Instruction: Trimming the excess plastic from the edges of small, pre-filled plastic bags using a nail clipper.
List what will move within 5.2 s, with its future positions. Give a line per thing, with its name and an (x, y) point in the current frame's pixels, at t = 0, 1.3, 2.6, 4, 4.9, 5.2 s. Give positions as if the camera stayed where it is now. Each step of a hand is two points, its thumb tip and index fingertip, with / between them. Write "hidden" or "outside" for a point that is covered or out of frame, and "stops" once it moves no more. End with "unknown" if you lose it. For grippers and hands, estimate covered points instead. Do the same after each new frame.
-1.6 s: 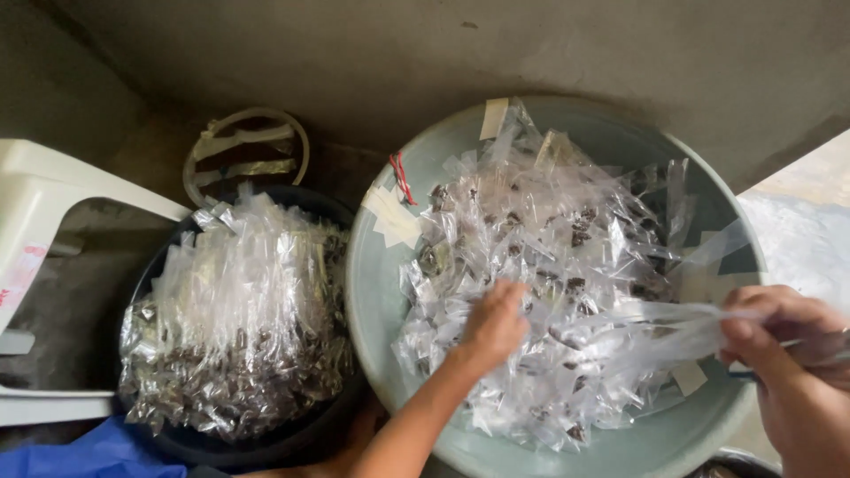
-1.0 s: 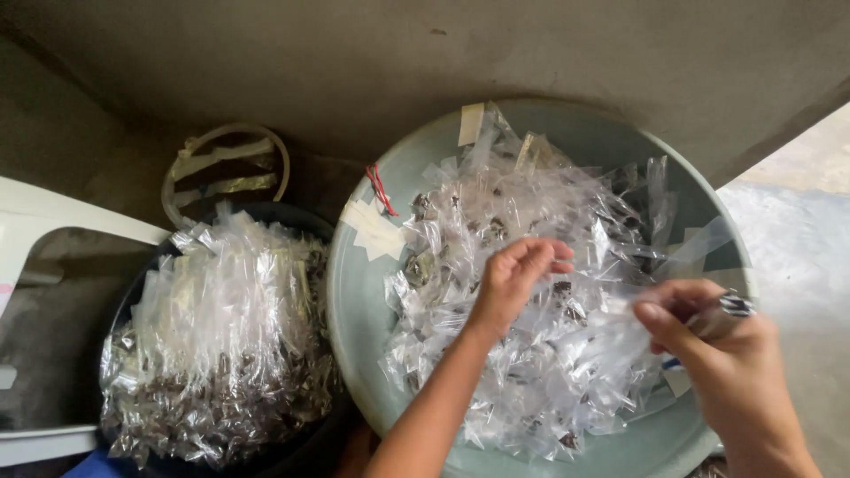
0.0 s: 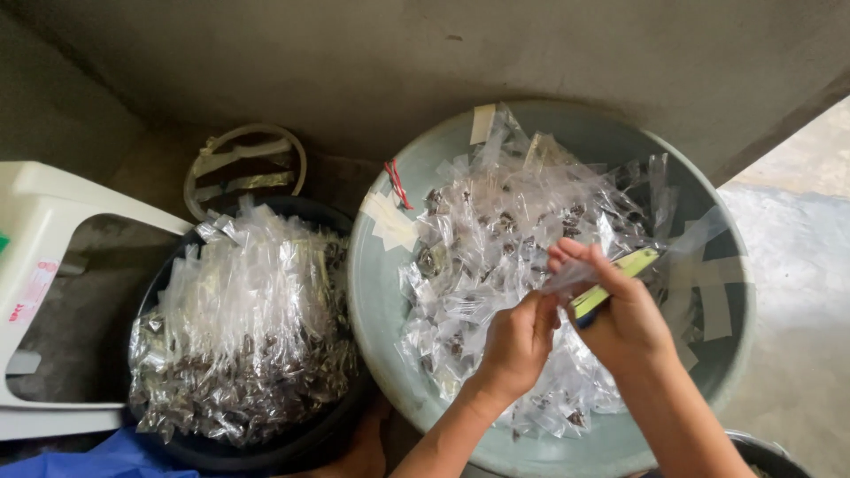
metal clipper tool with blue end: (614, 281) (613, 264) (715, 264) (644, 291) (631, 298) (635, 298)
bunch of small clear filled bags: (558, 289) (225, 254) hidden hidden hidden hidden
bunch of small clear filled bags: hidden hidden (639, 259) (572, 308) (562, 312) (564, 322)
left hand: (553, 305)/(560, 304) (230, 300)/(226, 295) (466, 281)/(459, 275) (547, 298)/(510, 232) (553, 334)/(553, 285) (560, 344)/(567, 289)
right hand: (598, 249)/(566, 243) (584, 259)/(588, 263) (664, 263)/(661, 261) (592, 291)/(583, 278) (585, 315)/(567, 299) (585, 307)/(580, 303)

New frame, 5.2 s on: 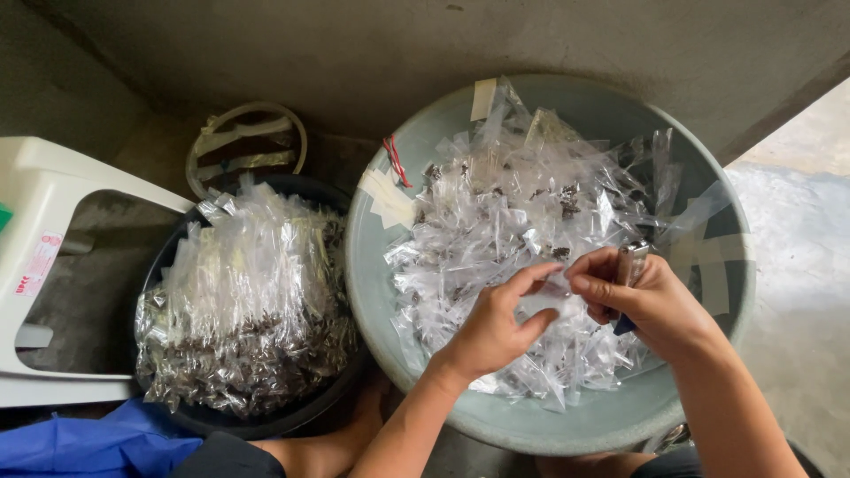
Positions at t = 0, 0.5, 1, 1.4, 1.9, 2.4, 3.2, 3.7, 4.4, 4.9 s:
metal clipper tool with blue end: (631, 276) (786, 269) (712, 253) (664, 261) (736, 255) (710, 261) (622, 263) (632, 251) (613, 227) (818, 234)
bunch of small clear filled bags: (558, 300) (665, 283) (621, 282) (571, 276) (577, 273) (589, 264) (545, 285) (550, 281) (551, 329) (212, 266)
left hand: (553, 321)/(561, 266) (527, 281)/(512, 240) (550, 213)/(562, 212) (575, 286)/(583, 270) (527, 313)/(522, 313) (474, 323)/(473, 291) (535, 273)/(532, 260) (550, 290)/(555, 322) (565, 347)/(558, 361) (229, 284)/(200, 288)
right hand: (579, 286)/(574, 281) (712, 258)/(719, 251) (647, 259)/(649, 248) (604, 268)/(595, 249) (666, 243)/(669, 232) (640, 256)/(647, 243) (569, 274)/(562, 238) (579, 259)/(575, 216) (584, 210)/(584, 238) (790, 215)/(810, 201)

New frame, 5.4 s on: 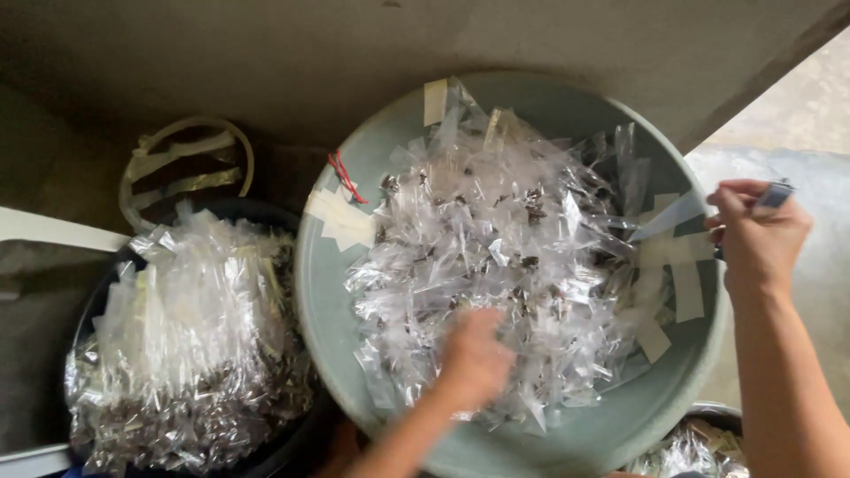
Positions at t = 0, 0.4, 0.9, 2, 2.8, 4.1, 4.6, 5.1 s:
metal clipper tool with blue end: (768, 199) (813, 323) (832, 301) (750, 276) (658, 270) (608, 288) (758, 283) (762, 302)
bunch of small clear filled bags: (671, 216) (764, 244) (740, 288) (630, 277) (575, 331) (538, 353) (606, 352) (617, 298)
left hand: (500, 351)/(496, 319) (538, 345)/(545, 298) (501, 296)/(489, 291) (461, 239)/(460, 244) (486, 251)/(496, 243) (493, 288)/(516, 237) (553, 399)/(543, 380) (440, 264)/(438, 266)
right hand: (724, 196)/(725, 188) (820, 252)/(820, 231) (776, 258)/(787, 250) (675, 255)/(680, 243) (597, 261)/(594, 253) (545, 311)/(535, 261) (677, 281)/(674, 265) (686, 283)/(686, 279)

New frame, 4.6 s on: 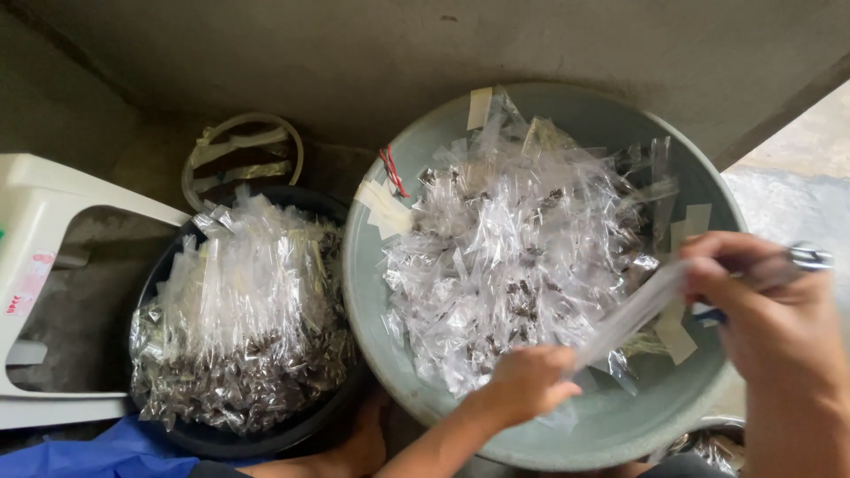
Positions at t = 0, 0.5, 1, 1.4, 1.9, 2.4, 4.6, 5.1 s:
metal clipper tool with blue end: (773, 272) (778, 293) (709, 275) (657, 266) (651, 278) (646, 283) hidden hidden
bunch of small clear filled bags: (624, 319) (636, 276) (606, 293) (569, 298) (564, 319) (564, 306) (204, 279) (229, 283)
left hand: (573, 387)/(565, 370) (470, 259)/(468, 260) (502, 231)/(493, 212) (559, 294)/(549, 245) (549, 313)/(538, 240) (550, 293)/(526, 227) (226, 319)/(206, 317) (249, 314)/(206, 309)
right hand: (697, 270)/(694, 256) (706, 274)/(706, 271) (642, 275)/(643, 257) (600, 270)/(624, 310) (596, 288)/(583, 273) (587, 302)/(577, 257) unknown

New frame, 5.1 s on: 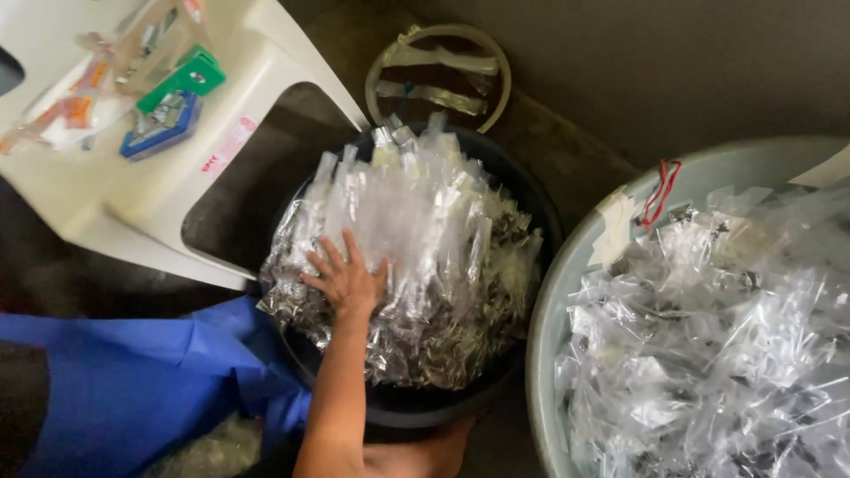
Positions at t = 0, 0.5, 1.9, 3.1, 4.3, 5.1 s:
left hand: (385, 261)/(346, 234) (395, 251)/(341, 211) (834, 474)/outside outside outside (766, 402)/(761, 411)

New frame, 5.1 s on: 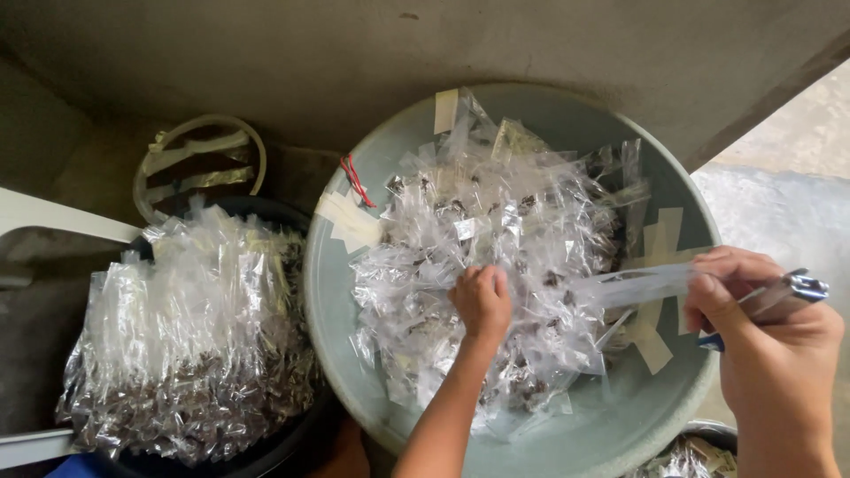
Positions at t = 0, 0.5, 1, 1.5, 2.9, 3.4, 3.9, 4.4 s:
metal clipper tool with blue end: (773, 300) (625, 293) (631, 294) (599, 314) (663, 253) (539, 261) (608, 237) (609, 268)
bunch of small clear filled bags: (635, 285) (553, 311) (548, 321) (547, 344) (131, 267) hidden hidden hidden
bunch of small clear filled bags: hidden hidden hidden hidden hidden hidden (559, 261) (531, 285)
left hand: (498, 275)/(499, 283) (540, 287)/(513, 253) (538, 318)/(510, 270) (576, 383)/(564, 314) (167, 316)/(153, 315) (319, 257)/(304, 226) (474, 220)/(470, 226) (517, 286)/(529, 243)
right hand: (699, 286)/(701, 276) (577, 299)/(570, 267) (581, 311)/(570, 292) (556, 337)/(558, 331) (630, 239)/(628, 243) (530, 273)/(542, 269) (561, 237)/(571, 233) (559, 275)/(551, 246)

